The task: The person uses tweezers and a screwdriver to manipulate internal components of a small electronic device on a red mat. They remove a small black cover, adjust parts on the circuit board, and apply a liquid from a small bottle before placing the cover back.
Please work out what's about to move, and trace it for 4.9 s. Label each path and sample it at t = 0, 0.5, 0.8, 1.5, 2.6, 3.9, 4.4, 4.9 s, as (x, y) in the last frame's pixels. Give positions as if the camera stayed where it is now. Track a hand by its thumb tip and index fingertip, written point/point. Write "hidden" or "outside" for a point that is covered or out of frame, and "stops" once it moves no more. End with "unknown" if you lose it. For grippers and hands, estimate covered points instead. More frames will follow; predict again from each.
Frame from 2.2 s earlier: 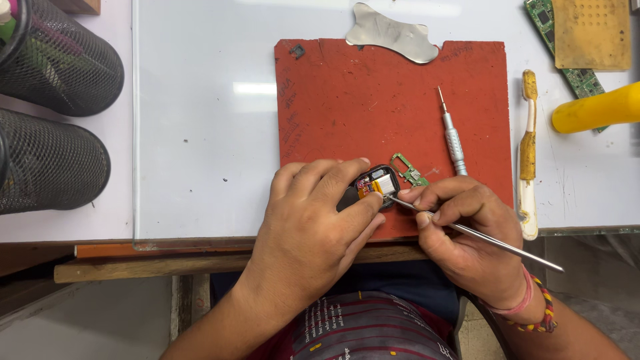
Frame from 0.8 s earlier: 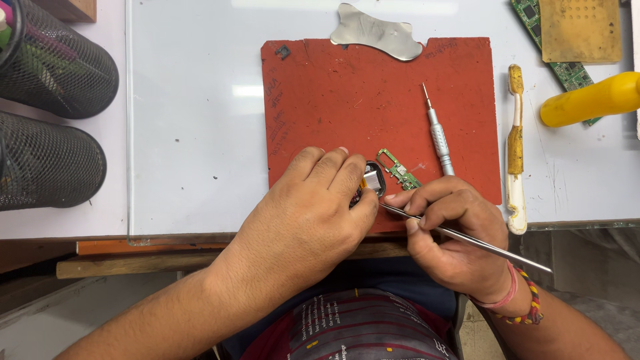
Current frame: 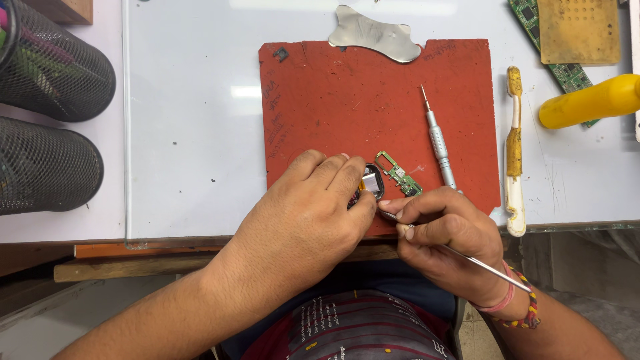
metal tweezers: (458, 253) (456, 261) (455, 264) (449, 271) (446, 272) (460, 232) (456, 239) (453, 247)
open black smartwatch body: (362, 186) (362, 188) (362, 190) (362, 192) (360, 196) (354, 202) stops
left hand: (357, 211)/(359, 187) (357, 210)/(354, 190) (355, 216)/(354, 194) (355, 218)/(351, 202) (354, 219)/(351, 197) (346, 226)/(346, 210) stops
right hand: (394, 233)/(414, 234) (391, 235)/(412, 239) (391, 238)/(411, 243) (392, 243)/(408, 247) (388, 243)/(407, 248) (408, 223)/(435, 219) (404, 226)/(434, 229) (401, 231)/(431, 238)

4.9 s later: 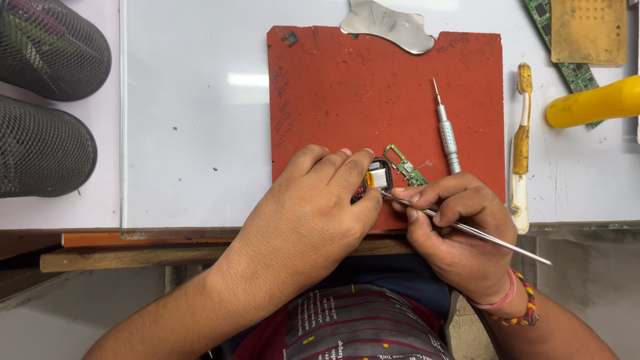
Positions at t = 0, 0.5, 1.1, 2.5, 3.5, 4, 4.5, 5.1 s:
metal tweezers: (466, 228) (492, 192) (469, 141) (466, 147) (413, 242) (402, 243) (391, 249) (393, 251)
open black smartwatch body: (371, 180) (373, 180) (369, 180) (362, 181) (355, 180) (352, 181) stops
left hand: (363, 203)/(362, 185) (360, 204)/(367, 181) (355, 202)/(367, 183) (351, 232)/(337, 161) (357, 223)/(333, 167) (356, 215)/(332, 171) (353, 214)/(330, 173) (351, 215)/(328, 174)
right hand: (411, 212)/(443, 219) (462, 203)/(499, 152) (467, 171)/(485, 127) (475, 165)/(478, 135) (373, 220)/(395, 227) (365, 221)/(386, 229) (355, 223)/(376, 230) (358, 223)/(379, 233)

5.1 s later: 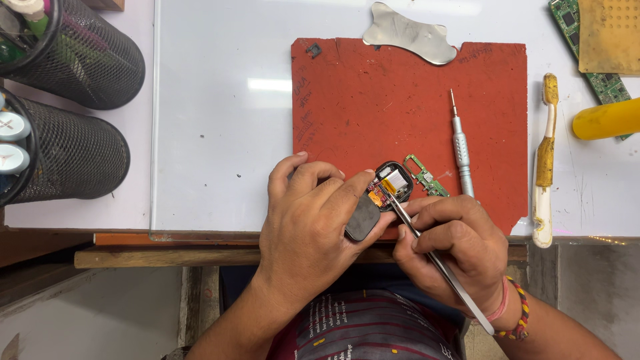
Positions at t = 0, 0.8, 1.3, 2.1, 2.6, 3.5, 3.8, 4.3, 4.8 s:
metal tweezers: (436, 260) (437, 262) (431, 265) (425, 264) (424, 262) (425, 261) (423, 262) (434, 263) (429, 257)

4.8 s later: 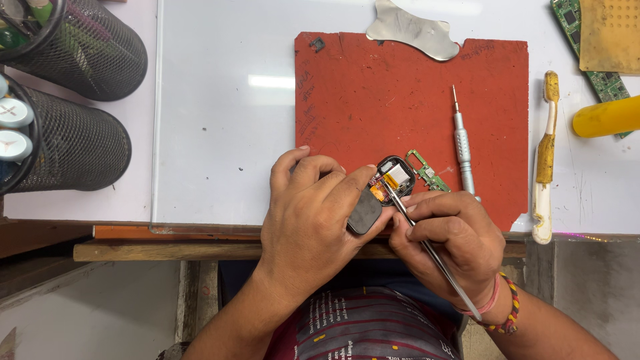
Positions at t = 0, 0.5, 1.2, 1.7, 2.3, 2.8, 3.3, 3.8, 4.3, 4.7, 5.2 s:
metal tweezers: (431, 251) (424, 252) (420, 252) (425, 251) (426, 250) (417, 251) (430, 251) (436, 251) (447, 254) (460, 251) (535, 252)
dark display cover with orange flex cable: (364, 211) (364, 211) (365, 210) (363, 209) (364, 208) (361, 208) (359, 212) (358, 211) (324, 190) (330, 128) (332, 124)
left hand: (392, 216)/(369, 172) (392, 216)/(369, 172) (391, 215)/(368, 171) (391, 213)/(368, 170) (390, 212)/(370, 168) (387, 213)/(367, 169) (388, 216)/(367, 169) (386, 215)/(368, 168) (351, 196)/(339, 153) (357, 150)/(342, 92) (373, 192)/(363, 152)
right hand: (391, 222)/(415, 228) (387, 221)/(411, 232) (388, 217)/(410, 231) (387, 221)/(411, 230) (388, 221)/(411, 229) (384, 216)/(402, 231) (391, 217)/(414, 227) (396, 215)/(416, 225) (401, 217)/(421, 227) (404, 219)/(428, 227) (466, 218)/(494, 221)

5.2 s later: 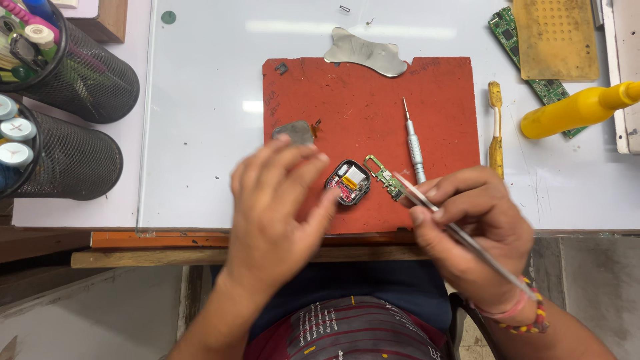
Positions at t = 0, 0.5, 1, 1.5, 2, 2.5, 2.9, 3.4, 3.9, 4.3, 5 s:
metal tweezers: (464, 236) (443, 236) (437, 235) (426, 234) (485, 201) (440, 132) (425, 133) stops
silver precision screwdriver: (414, 149) (414, 149) (414, 149) (414, 149) (414, 149) (414, 149) (414, 149) (448, 132) (397, 145) (399, 141) (407, 57)
open black smartwatch body: (348, 183) (344, 188) (344, 185) (347, 183) (344, 183) (345, 185) (346, 184) (346, 185) (346, 185) (346, 184) (348, 153)
left hand: (336, 194)/(322, 158) (357, 219)/(337, 182) (357, 214)/(338, 162) (362, 208)/(353, 180) (357, 207)/(351, 182) (356, 208)/(351, 185) (356, 208)/(353, 185) (365, 211)/(354, 185) (363, 208)/(352, 184) (363, 207)/(352, 182) (360, 179)/(360, 125)
right hand: (419, 214)/(441, 215) (395, 219)/(410, 216) (396, 211)/(414, 211) (390, 210)/(407, 212) (516, 161)/(487, 192) (437, 140)/(451, 107) (439, 178)/(405, 159) (453, 139)/(474, 108) (399, 159)/(411, 124) (398, 155)/(410, 122) (406, 70)/(424, 5)

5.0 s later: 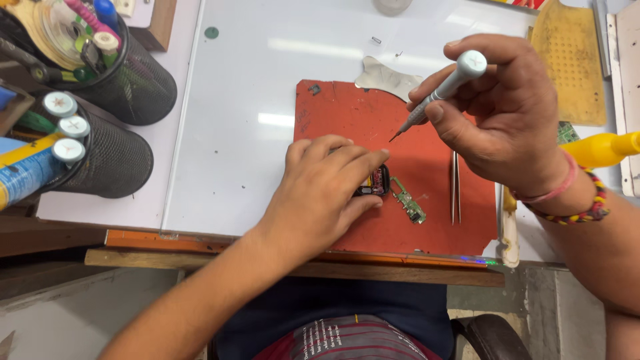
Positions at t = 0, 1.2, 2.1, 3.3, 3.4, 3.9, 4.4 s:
silver precision screwdriver: (436, 98) (414, 111) (406, 115) (353, 126) (353, 125) (349, 126) (339, 124)
open black smartwatch body: (369, 180) (362, 153) (359, 155) (324, 156) (323, 156) (319, 157) (316, 158)
left hand: (377, 205)/(383, 155) (358, 181)/(362, 162) (356, 183)/(360, 166) (320, 183)/(329, 166) (319, 185)/(326, 166) (316, 185)/(323, 168) (314, 185)/(321, 168)
right hand: (432, 108)/(455, 54) (410, 127)/(422, 77) (399, 134)/(412, 82) (356, 145)/(354, 97) (354, 145)/(352, 98) (343, 143)/(347, 96) (346, 146)/(340, 90)

